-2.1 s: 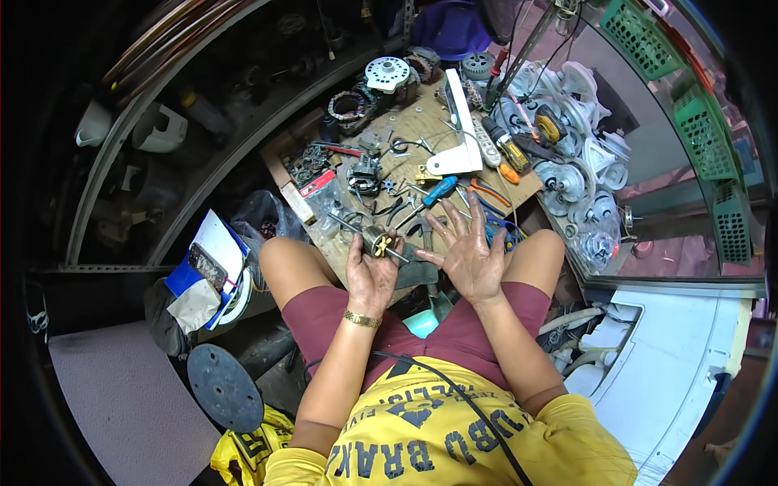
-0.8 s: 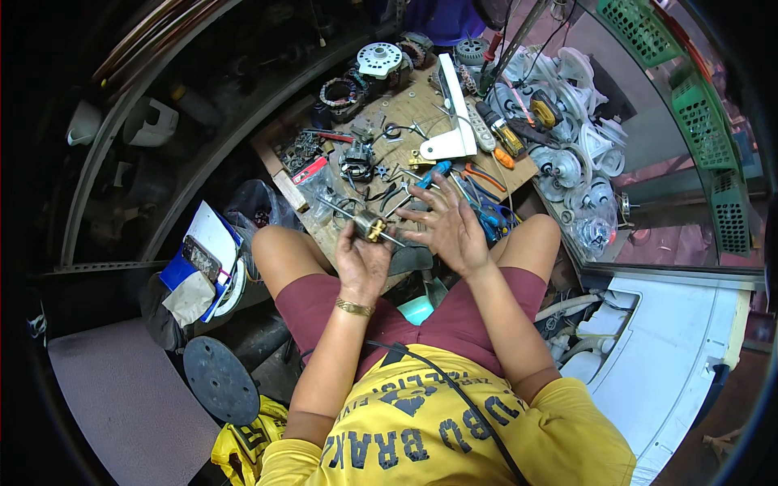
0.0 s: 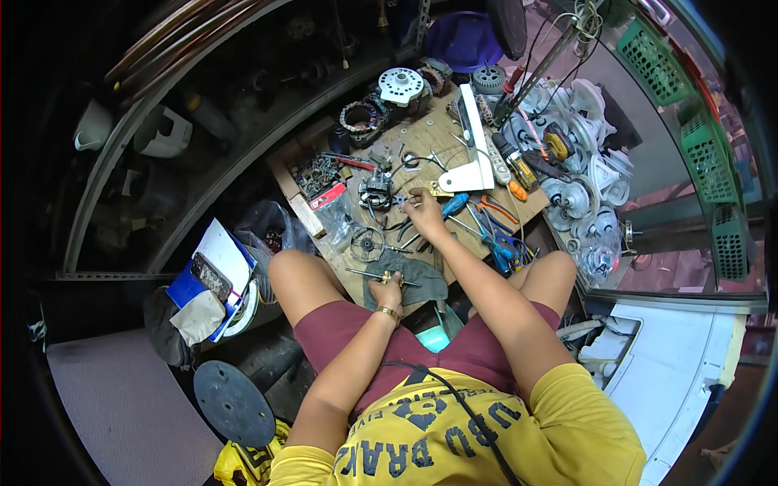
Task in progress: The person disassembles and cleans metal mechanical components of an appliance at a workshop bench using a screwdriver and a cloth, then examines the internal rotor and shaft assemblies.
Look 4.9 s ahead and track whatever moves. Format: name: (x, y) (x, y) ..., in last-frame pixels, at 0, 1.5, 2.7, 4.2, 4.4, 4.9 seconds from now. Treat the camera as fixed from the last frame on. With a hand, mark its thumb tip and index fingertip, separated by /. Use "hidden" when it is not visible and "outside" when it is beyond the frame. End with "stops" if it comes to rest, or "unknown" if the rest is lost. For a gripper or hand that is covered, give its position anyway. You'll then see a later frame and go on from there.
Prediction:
motor rotor with steel shaft: (385, 278) hidden (387, 291) (375, 195) (381, 200) (381, 200)
motor housing with copper stator: (376, 192) (392, 239) (381, 239) (365, 250) (361, 245) (366, 251)
grey cloth: (413, 278) (413, 278) (413, 278) (413, 278) (413, 278) (438, 287)
left hand: (394, 276)/(378, 279) (385, 243)/(374, 239) (347, 230)/(372, 222) (347, 243)/(362, 237) (339, 241)/(358, 233) (346, 244)/(358, 232)
right hand: (394, 207)/(403, 197) (417, 231)/(408, 208) (407, 220)/(389, 218) (377, 196)/(377, 185) (394, 244)/(409, 247) (446, 267)/(443, 255)

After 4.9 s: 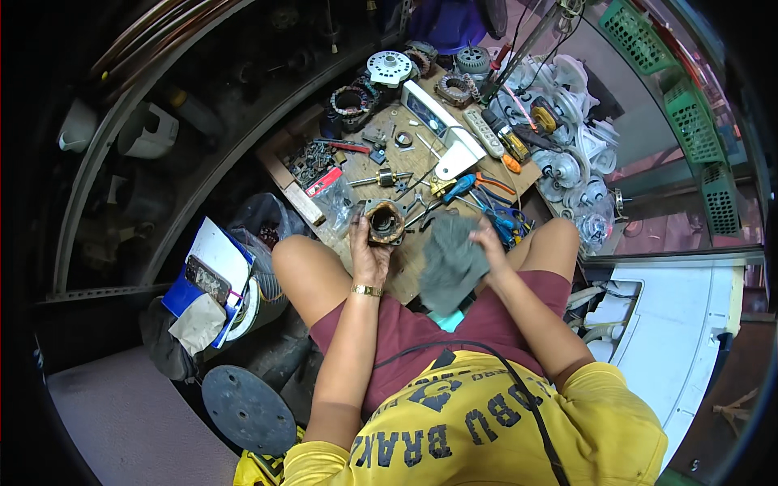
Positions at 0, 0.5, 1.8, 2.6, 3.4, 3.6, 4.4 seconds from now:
motor housing with copper stator: (384, 222) (390, 221) (385, 224) (389, 220) (408, 226) (420, 229) (399, 234)
grey cloth: (451, 261) (445, 286) (407, 236) (427, 229) (428, 270) stops
left hand: (360, 219)/(371, 206) (368, 218)/(373, 208) (367, 222)/(370, 208) (365, 219)/(367, 204) (391, 229)/(385, 210) (420, 247)/(397, 219) (369, 223)/(394, 216)
right hand: (465, 235)/(460, 224) (444, 267)/(439, 247) (413, 266)/(402, 255) (436, 233)/(425, 218) (419, 229)/(418, 208) (433, 234)/(426, 210) (436, 185)/(439, 198)

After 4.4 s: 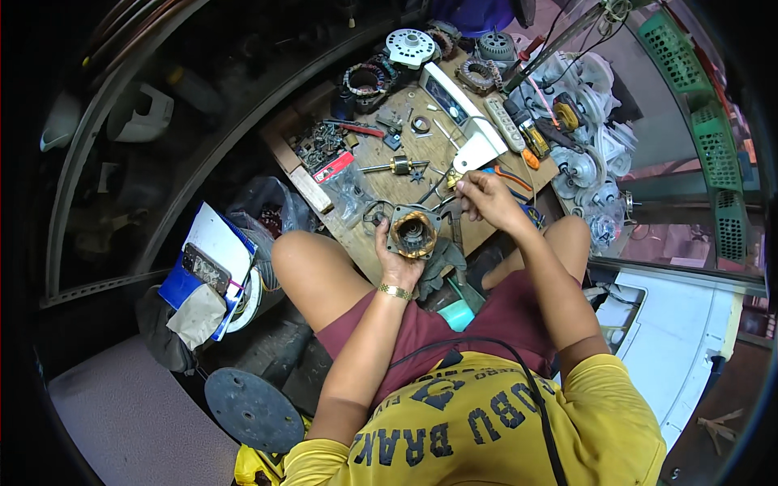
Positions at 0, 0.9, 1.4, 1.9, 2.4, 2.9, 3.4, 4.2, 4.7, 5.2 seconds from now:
motor housing with copper stator: (412, 232) (413, 216) (420, 222) (428, 231) (427, 231) (427, 230) (426, 231) (424, 235) stops
black oil bottle with blue label: (342, 108) (419, 137) (464, 158) (480, 209) (471, 214) (468, 215) (468, 217) (423, 124) (419, 124) (413, 125)
left hand: (380, 220)/(407, 212) (388, 208)/(408, 199) (388, 216)/(409, 205) (401, 223)/(423, 212) (400, 222)/(422, 211) (400, 223)/(422, 212) (400, 223)/(421, 212) (396, 228)/(416, 217) stops
right hand: (456, 184)/(457, 197) (334, 100)/(338, 98) (466, 165)/(452, 164) (470, 226)/(491, 200) (460, 232)/(483, 206) (457, 234)/(480, 207) (457, 236)/(482, 209) (421, 133)/(434, 107) (417, 132)/(427, 104) (413, 135)/(421, 105)

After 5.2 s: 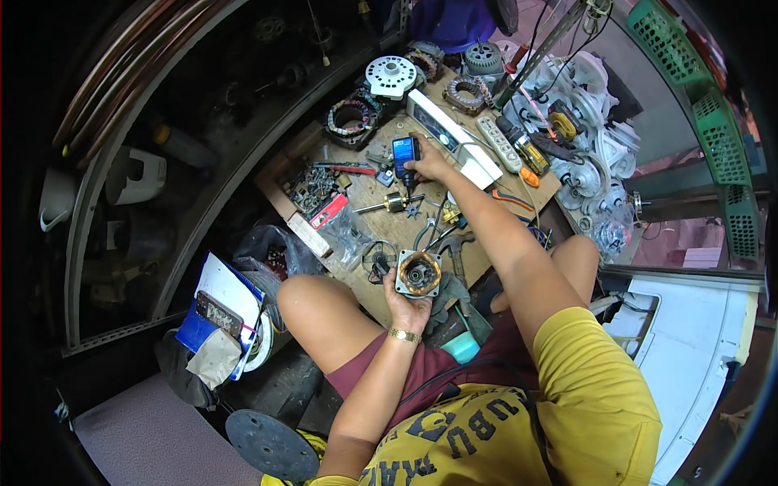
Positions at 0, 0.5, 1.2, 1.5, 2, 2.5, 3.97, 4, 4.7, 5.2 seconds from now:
motor rotor with steel shaft: (395, 202) (395, 202) (395, 202) (395, 202) (395, 202) (398, 208) (436, 282) stops
black oil bottle with blue label: (405, 158) (402, 158) (419, 166) (414, 145) (414, 149) stops
right hand: (405, 169)/(411, 136) (403, 170)/(408, 136) (405, 160)/(419, 162) (404, 140)/(415, 147) (390, 159)/(388, 146) (404, 212)/(402, 199) (437, 298)/(437, 277) (437, 298)/(437, 277) (436, 298)/(433, 276) (433, 307)/(433, 256)

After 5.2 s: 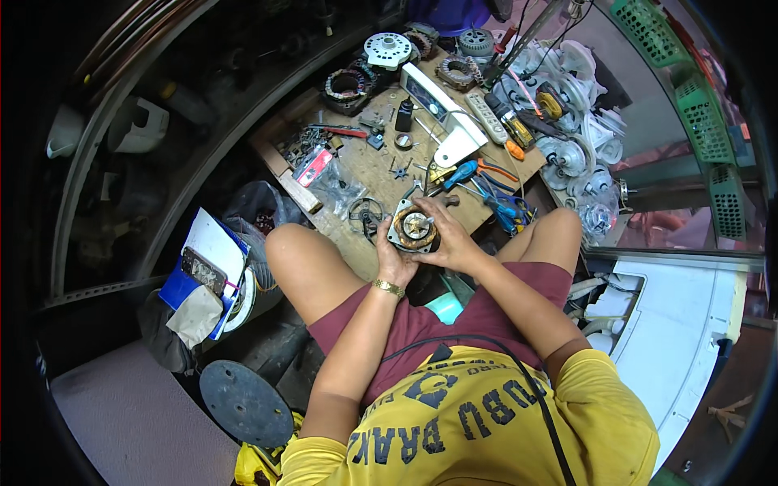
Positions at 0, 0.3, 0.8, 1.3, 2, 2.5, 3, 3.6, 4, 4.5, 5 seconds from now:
motor rotor with steel shaft: (416, 226) (406, 228) (362, 229) (377, 229) (384, 222) (389, 223) (397, 227) (413, 236) (423, 224) (468, 206) (466, 203)
motor housing with copper stator: (412, 228) (409, 228) (388, 221) (399, 219) (388, 224) (391, 225) (395, 227) (411, 239) (406, 238) stops
claw hammer: (438, 215) (438, 215) (433, 221) (449, 220) (459, 230) (458, 224) stops
left hand: (386, 216)/(410, 208) (378, 228)/(398, 218) (347, 234)/(370, 216) (359, 225)/(378, 213) (363, 222)/(376, 213) (365, 222)/(385, 210) (371, 222)/(391, 211) (387, 227)/(404, 220) (384, 228)/(395, 222) (408, 235)/(379, 227) (408, 243)/(363, 230)
right hand: (415, 254)/(417, 201) (401, 255)/(414, 205) (434, 236)/(442, 218) (456, 210)/(444, 219) (463, 237)/(461, 219) (450, 211)/(446, 190) (406, 230)/(393, 221) (422, 235)/(418, 225) (449, 209)/(446, 204) (508, 192)/(506, 188) (511, 193)/(508, 193)

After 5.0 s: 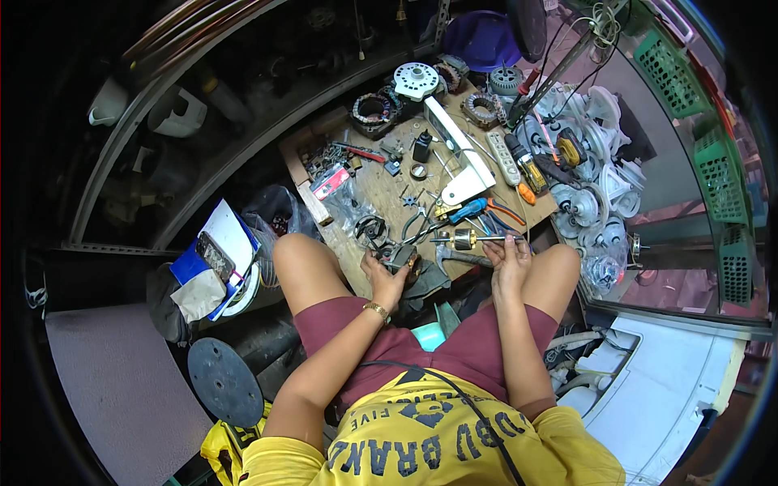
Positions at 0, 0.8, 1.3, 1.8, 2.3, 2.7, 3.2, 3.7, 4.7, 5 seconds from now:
motor rotor with steel shaft: (463, 239) (474, 225) (470, 213) (464, 214) (461, 215) (457, 215) (458, 212) (466, 209) (444, 207) (450, 213)
clear plastic packet with red header: (342, 198) (349, 174) (369, 202) stops
red utility knife: (362, 153) (362, 153) (362, 153) (362, 153) (362, 153) (366, 145) (378, 141) stops
left hand: (407, 268)/(367, 248) (340, 173)/(331, 173) (354, 217)/(354, 223) (352, 186)/(325, 168) (359, 187)/(340, 166) (355, 177)/(346, 152) (369, 182)/(367, 165) (332, 159)/(330, 154) (381, 204)/(382, 203) (400, 217)/(401, 215)
right hand: (510, 236)/(508, 235) (520, 225)/(516, 223) (515, 212)/(511, 210) (511, 210)/(507, 209) (506, 208)/(504, 207) (501, 207)/(499, 206) (502, 206)/(499, 205) (511, 203)/(508, 204) (499, 202)/(495, 199) (510, 212)/(505, 209)

